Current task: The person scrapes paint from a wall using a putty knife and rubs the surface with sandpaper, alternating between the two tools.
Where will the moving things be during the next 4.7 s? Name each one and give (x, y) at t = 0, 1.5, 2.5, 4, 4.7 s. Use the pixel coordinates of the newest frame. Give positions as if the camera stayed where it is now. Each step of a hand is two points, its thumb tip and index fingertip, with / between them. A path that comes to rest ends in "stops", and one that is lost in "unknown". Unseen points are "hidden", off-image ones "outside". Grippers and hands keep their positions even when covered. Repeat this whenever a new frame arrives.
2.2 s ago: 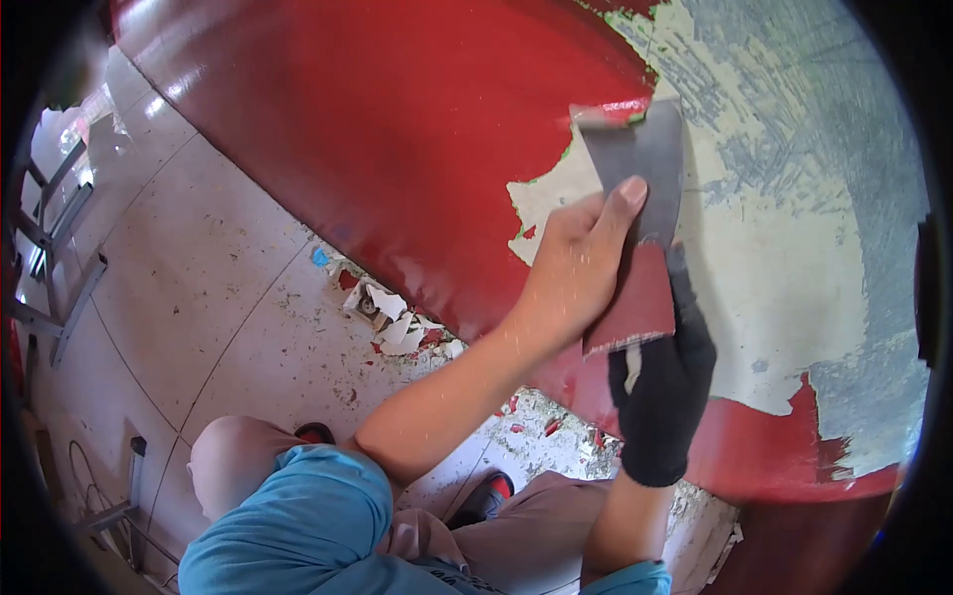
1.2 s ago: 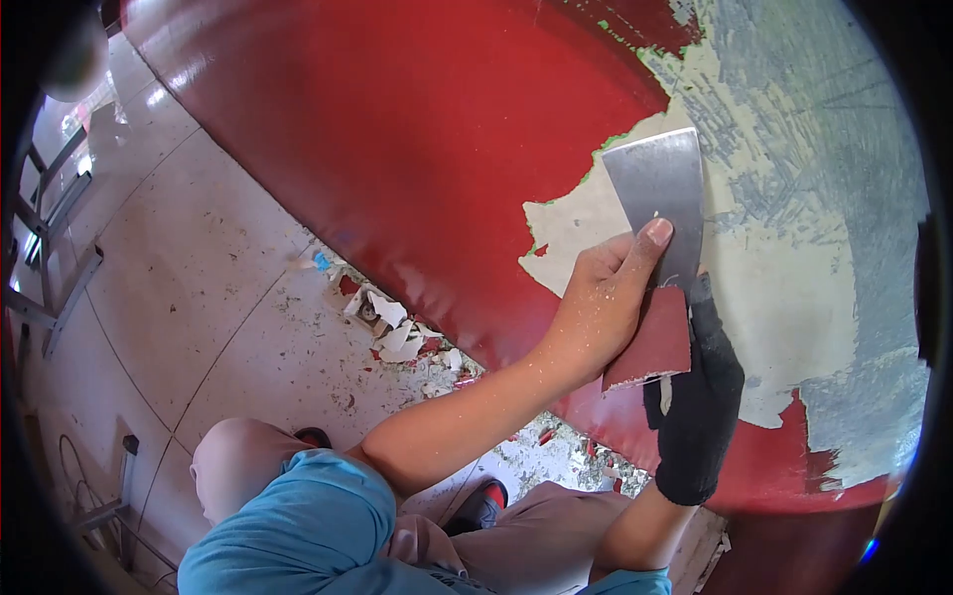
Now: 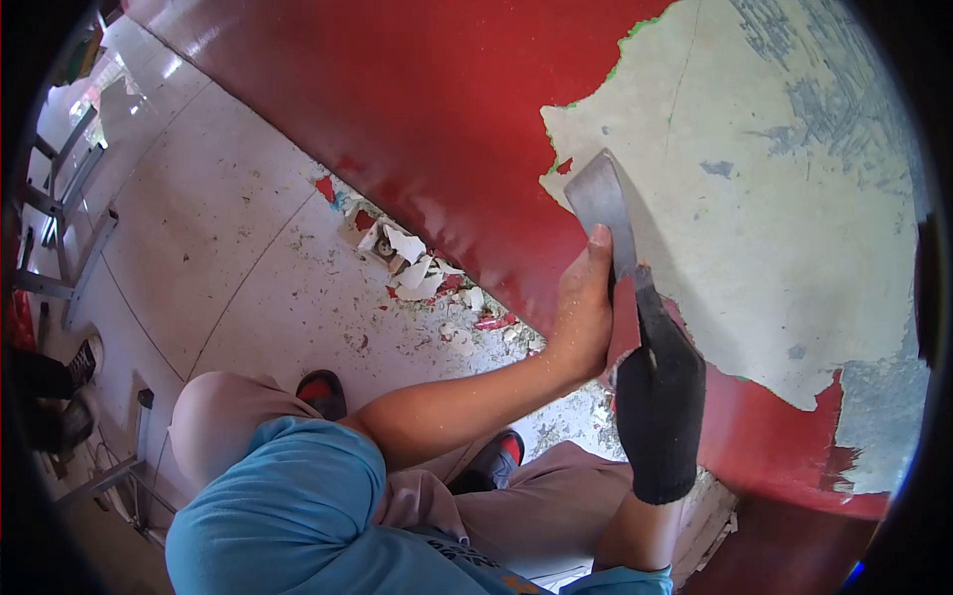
metal putty knife: (619, 241) (609, 236) (575, 194) (606, 206) (600, 206)
red-brown sandpaper sheet: (624, 324) (615, 311) (589, 272) (605, 280) (596, 291)
left hand: (592, 222)/(635, 248) (581, 218)/(625, 233) (556, 184)/(598, 214) (573, 184)/(623, 223) (563, 174)/(612, 217)
right hand: (639, 353)/(643, 280) (620, 319)/(627, 268) (609, 297)/(602, 230) (614, 324)/(626, 272) (592, 314)/(616, 260)

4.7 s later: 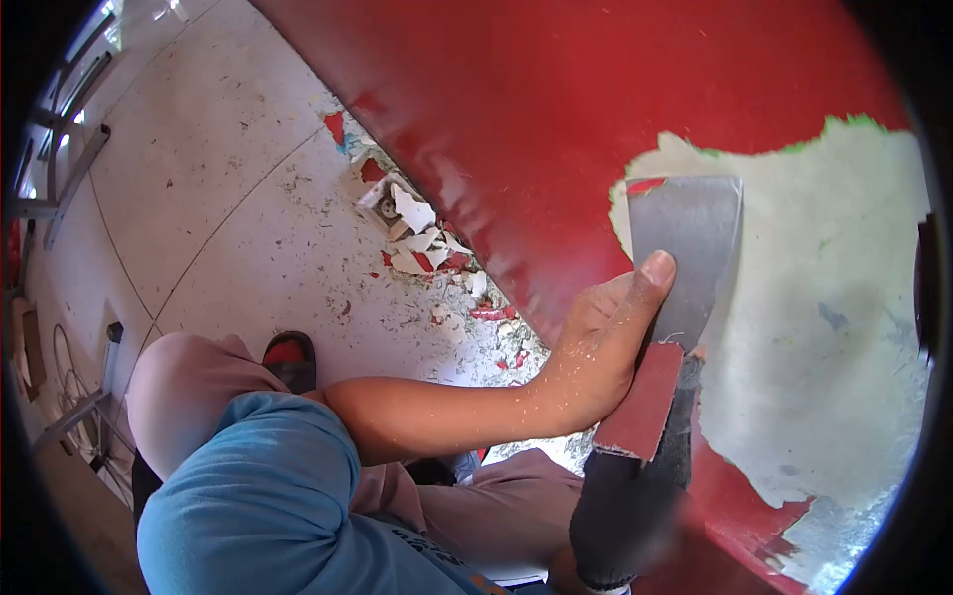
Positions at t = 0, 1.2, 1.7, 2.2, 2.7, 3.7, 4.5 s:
metal putty knife: (686, 295) (707, 302) (740, 317) (760, 312) (778, 286) (797, 265) (826, 268)
red-brown sandpaper sheet: (643, 405) (653, 390) (680, 412) (704, 412) (726, 393) (737, 383) (762, 380)
left hand: (660, 240)/(690, 306) (686, 256)/(694, 286) (729, 249)/(742, 300) (746, 263)/(747, 315) (746, 228)/(743, 330) (773, 203)/(771, 305) (810, 246)/(792, 302)
right hand: (627, 429)/(675, 360) (637, 428)/(690, 350) (681, 437)/(723, 358) (691, 468)/(732, 392) (703, 461)/(737, 389) (710, 425)/(729, 366) (728, 447)/(752, 381)

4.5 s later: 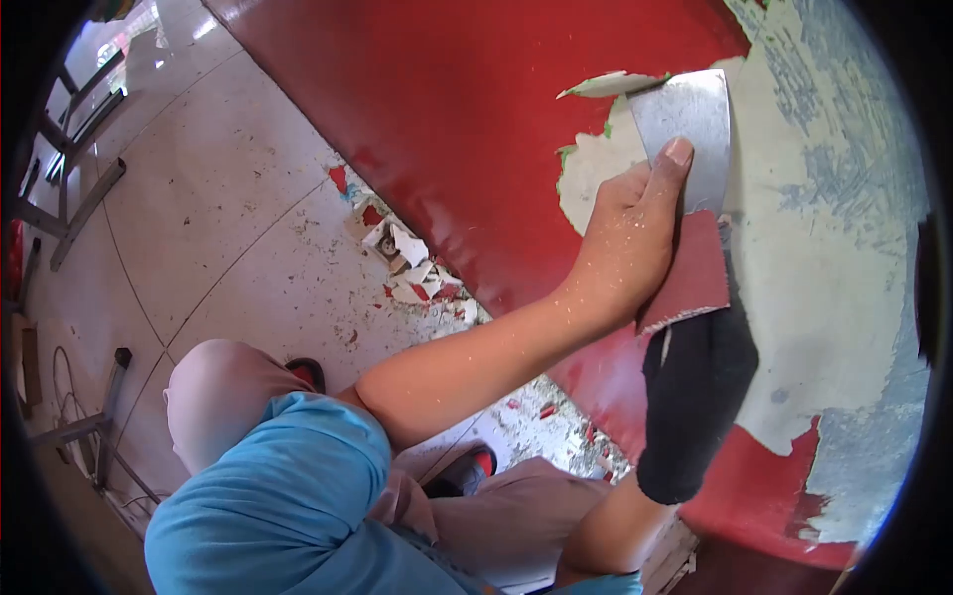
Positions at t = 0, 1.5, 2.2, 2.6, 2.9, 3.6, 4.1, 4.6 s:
metal putty knife: (703, 178) (628, 189) (647, 231) (601, 178) (638, 203) (624, 227) (643, 254) (612, 243)
red-brown sandpaper sheet: (691, 274) (625, 273) (640, 318) (602, 258) (626, 290) (621, 306) (619, 313) (602, 317)
left hand: (678, 164)/(699, 220) (592, 159)/(634, 220) (608, 196)/(641, 246) (579, 158)/(616, 214) (604, 183)/(648, 232) (583, 209)/(627, 255) (587, 215)/(642, 265) (572, 215)/(619, 274)
right hand: (680, 323)/(686, 280) (640, 320)/(648, 270) (633, 347)/(658, 275) (602, 287)/(612, 247) (622, 342)/(638, 259) (574, 295)/(588, 259) (653, 354)/(661, 320) (631, 341)/(638, 314)

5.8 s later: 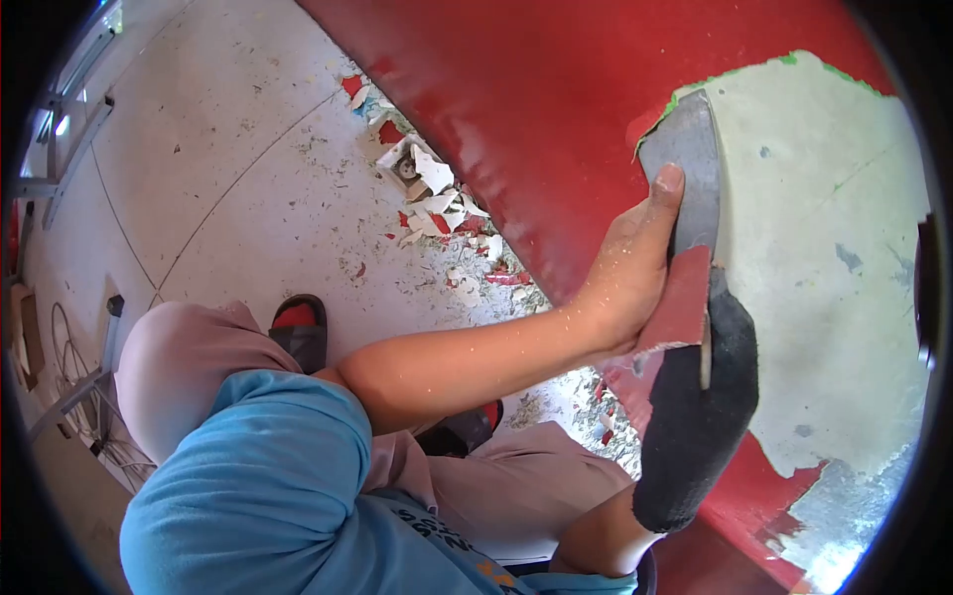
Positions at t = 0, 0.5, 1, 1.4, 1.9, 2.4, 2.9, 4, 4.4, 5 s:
metal putty knife: (694, 211) (701, 210) (691, 198) (692, 201) (711, 227) (700, 223) (699, 213) (719, 249) (660, 227) (655, 209)
red-brown sandpaper sheet: (677, 305) (672, 321) (667, 305) (672, 332) (684, 337) (685, 338) (684, 364) (697, 385) (657, 343) (654, 343)
left hand: (669, 167)/(714, 235) (673, 183)/(710, 241) (664, 175)/(698, 223) (668, 178)/(691, 239) (677, 193)/(712, 264) (668, 187)/(702, 233) (697, 221)/(736, 253) (732, 279)/(744, 344) (649, 221)/(669, 282) (655, 226)/(675, 276)
right hand: (691, 336)/(708, 287) (695, 309)/(710, 273) (695, 288)/(705, 258) (707, 312)/(706, 272) (716, 316)/(725, 285) (705, 329)/(709, 302) (746, 319)/(749, 279) (743, 309)/(745, 269) (692, 302)/(694, 282) (675, 285)/(678, 262)

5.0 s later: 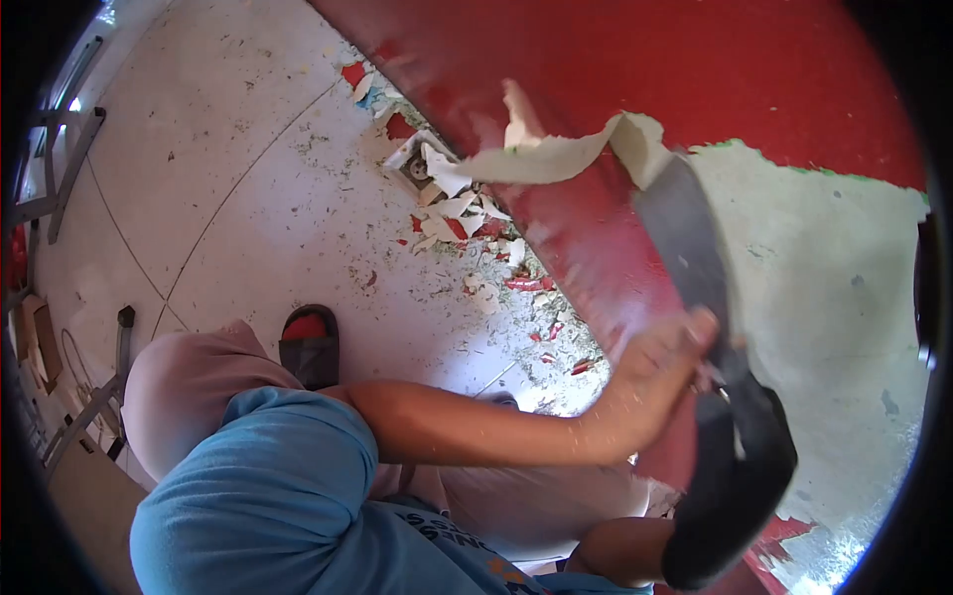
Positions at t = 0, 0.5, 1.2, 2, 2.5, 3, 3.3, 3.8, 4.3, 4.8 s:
metal putty knife: (704, 286) (724, 296) (656, 267) (657, 270) (709, 323) (663, 262) (682, 269) (643, 220) (707, 309) (731, 303)
red-brown sandpaper sheet: (672, 442) (681, 422) (578, 318) (586, 331) (646, 406) (606, 356) (619, 366) (596, 323) (620, 392) (642, 391)
left hand: (702, 315)/(711, 355) (697, 290)/(693, 345) (645, 219)/(649, 252) (643, 224)/(651, 256) (690, 274)/(715, 338) (630, 205)/(683, 236) (644, 191)/(707, 248) (598, 168)/(662, 214) (692, 249)/(702, 308) (728, 232)/(724, 320)
right hand: (709, 394)/(718, 360) (733, 426)/(756, 370) (600, 333)/(631, 300) (609, 347)/(650, 307) (686, 445)/(710, 394) (647, 386)/(677, 324) (655, 387)/(692, 332) (625, 350)/(653, 284) (624, 389)/(671, 357) (649, 395)/(701, 355)

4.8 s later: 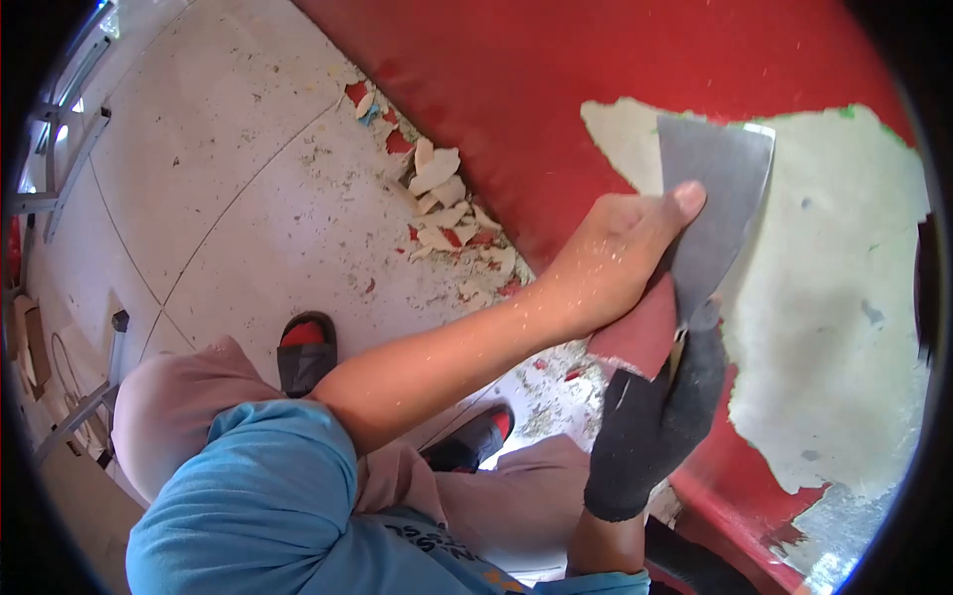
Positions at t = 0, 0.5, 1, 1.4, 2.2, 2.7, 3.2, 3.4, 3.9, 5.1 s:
metal putty knife: (706, 250) (722, 255) (717, 223) (741, 220) (804, 262) (829, 280) (836, 281) (860, 248) (828, 331) (760, 271)
red-brown sandpaper sheet: (640, 333) (680, 358) (684, 317) (700, 341) (736, 391) (759, 421) (761, 422) (785, 389) (747, 463) (719, 417)
left hand: (691, 184)/(702, 265) (705, 199)/(677, 269) (706, 180)/(693, 253) (730, 186)/(733, 246) (794, 239)/(784, 286) (830, 247)/(820, 301) (838, 267)/(824, 311) (862, 176)/(839, 228) (834, 300)/(818, 362) (744, 239)/(759, 304)
right hand: (646, 346)/(688, 306) (685, 364)/(712, 311) (703, 342)/(713, 290) (709, 338)/(735, 288) (751, 355)/(772, 313) (748, 377)/(771, 343) (745, 363)/(772, 318) (777, 375)/(807, 314) (769, 421)/(804, 376) (730, 407)/(748, 346)

